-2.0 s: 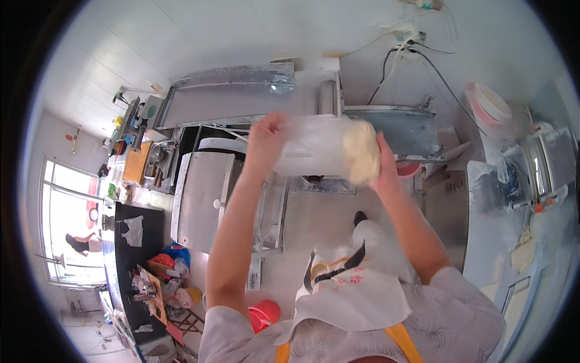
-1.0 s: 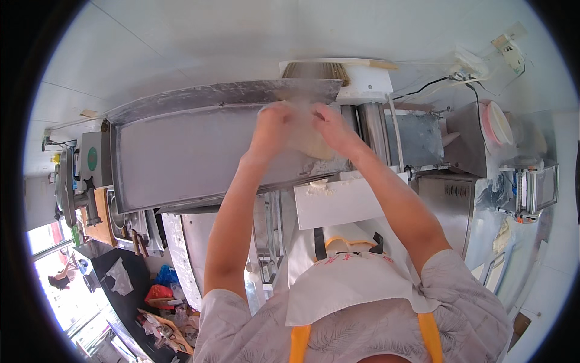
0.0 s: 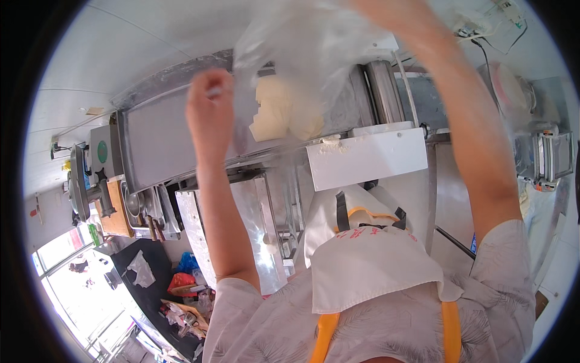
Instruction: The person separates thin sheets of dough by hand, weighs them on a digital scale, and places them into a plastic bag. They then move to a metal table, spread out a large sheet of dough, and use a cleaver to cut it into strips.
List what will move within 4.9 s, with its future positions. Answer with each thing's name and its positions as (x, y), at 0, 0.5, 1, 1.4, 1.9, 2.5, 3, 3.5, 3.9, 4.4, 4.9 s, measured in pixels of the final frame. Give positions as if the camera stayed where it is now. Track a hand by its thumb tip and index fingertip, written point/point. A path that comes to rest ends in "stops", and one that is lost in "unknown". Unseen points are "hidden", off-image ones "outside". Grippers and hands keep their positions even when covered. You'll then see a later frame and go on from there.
thin clear plastic bag: (295, 50) (438, 146) (517, 150) (528, 90) hidden hidden hidden hidden hidden hidden hidden
left hand: (227, 79)/(226, 75) (451, 186)/(443, 145) (523, 151)/(521, 140) (538, 92)/(535, 83) (500, 213)/(500, 212) (484, 277)/(489, 277) (470, 298)/(477, 297) (484, 310)/(486, 311) (482, 316)/(486, 316) (482, 318)/(484, 318) (480, 321)/(482, 321)
right hand: outside (449, 169)/(445, 168) (469, 246)/(466, 246) (473, 249)/(470, 249) (458, 278)/(456, 279) (474, 291)/(477, 293) (462, 312)/(465, 311) (476, 326)/(479, 326) (469, 331)/(471, 331) (474, 328)/(476, 327) (449, 338)/(452, 339)

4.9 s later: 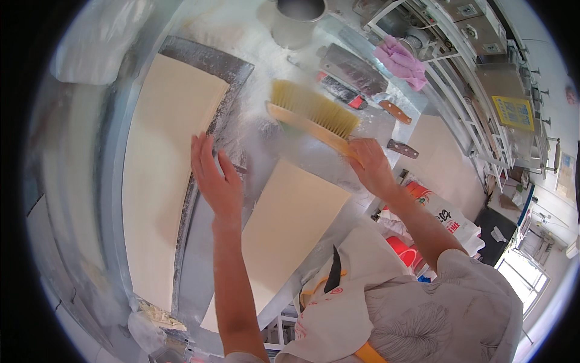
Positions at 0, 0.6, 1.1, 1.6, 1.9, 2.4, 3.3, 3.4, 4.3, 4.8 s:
wooden brush with yellow bristles: (315, 116) (317, 128) stops
steel cleaver with wooden handle: (359, 76) (367, 81) (232, 266) (156, 304) (150, 297) (148, 297) (158, 305) (159, 305) (169, 318) (168, 321)
left hand: (220, 153)/(209, 137) (238, 263)/(230, 258) (164, 306)/(163, 304) (164, 299)/(162, 299) (166, 300)/(164, 299) (156, 301)/(154, 299) (144, 283)/(142, 282) (144, 283)/(142, 281) (154, 293)/(150, 292) (153, 298)/(148, 298)
right hand: (355, 157)/(356, 144) (398, 112)/(397, 89) (255, 287)/(257, 284) (164, 317)/(164, 312) (156, 306)/(153, 303) (158, 306)/(153, 301) (168, 311)/(163, 309) (169, 311)/(164, 309) (176, 325)/(177, 323) (177, 328)/(178, 323)

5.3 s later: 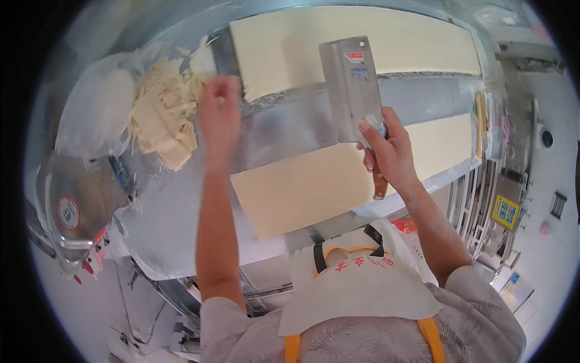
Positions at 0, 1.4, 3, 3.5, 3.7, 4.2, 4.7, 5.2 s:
steel cleaver with wooden handle: (354, 102) (479, 119) stops
long thin dough sheet: (372, 38) (372, 38) (399, 43) (372, 34) (306, 61) (176, 256) (272, 220) (377, 155)
left hand: (235, 84)/(231, 84) (454, 70)/(454, 68) (478, 55)/(473, 47) (398, 24)/(390, 10) (374, 25)/outside unknown
right hand: (361, 125)/(361, 121) (471, 68)/(473, 65) (471, 46)/(467, 37) (438, 59)/(436, 48) (400, 128)/(391, 119) (241, 135)/(228, 131) (368, 105)/(350, 92) (462, 147)/(457, 137)

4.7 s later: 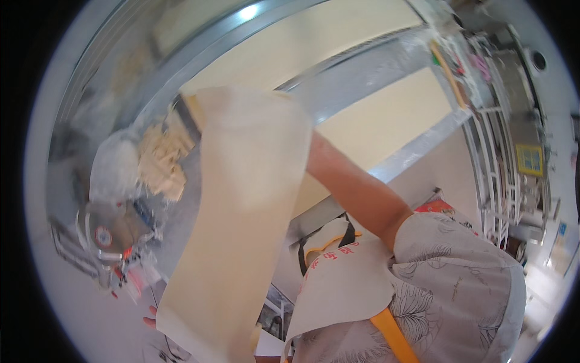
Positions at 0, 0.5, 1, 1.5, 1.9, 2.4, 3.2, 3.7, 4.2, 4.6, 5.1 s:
long thin dough sheet: (237, 218) (355, 141) (364, 135) (355, 140) (352, 146) (334, 151) (314, 165) (337, 162) stops
left hand: (147, 299)/(117, 296) (269, 166)/(245, 147) (268, 151)/(265, 128) (275, 154)/(261, 138) (268, 161)/(261, 147) (282, 178)/(270, 167) (257, 230)/(254, 226) (244, 212)/(238, 209) (237, 94)/(225, 97) (234, 99)/(228, 98) (235, 113)/(228, 110)
right hand: (278, 107)/(264, 103) (437, 109)/(429, 101) (437, 106)/(434, 102) (439, 105)/(436, 103) (449, 105)/(452, 104) (275, 141)/(276, 141) (226, 197)/(219, 187) (239, 179)/(227, 176) (299, 114)/(295, 112) (296, 95)/(293, 94) (230, 91)/(220, 79)

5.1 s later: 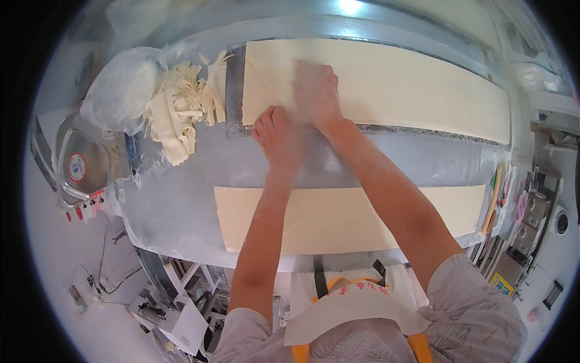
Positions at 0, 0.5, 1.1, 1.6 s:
left hand: (290, 117)/(284, 109) (275, 135)/(270, 124) (262, 193)/(255, 185) (277, 80)/(269, 62)
right hand: (299, 86)/(297, 64) (305, 81)/(307, 71) (237, 124)/(234, 116) (379, 243)/(378, 236)

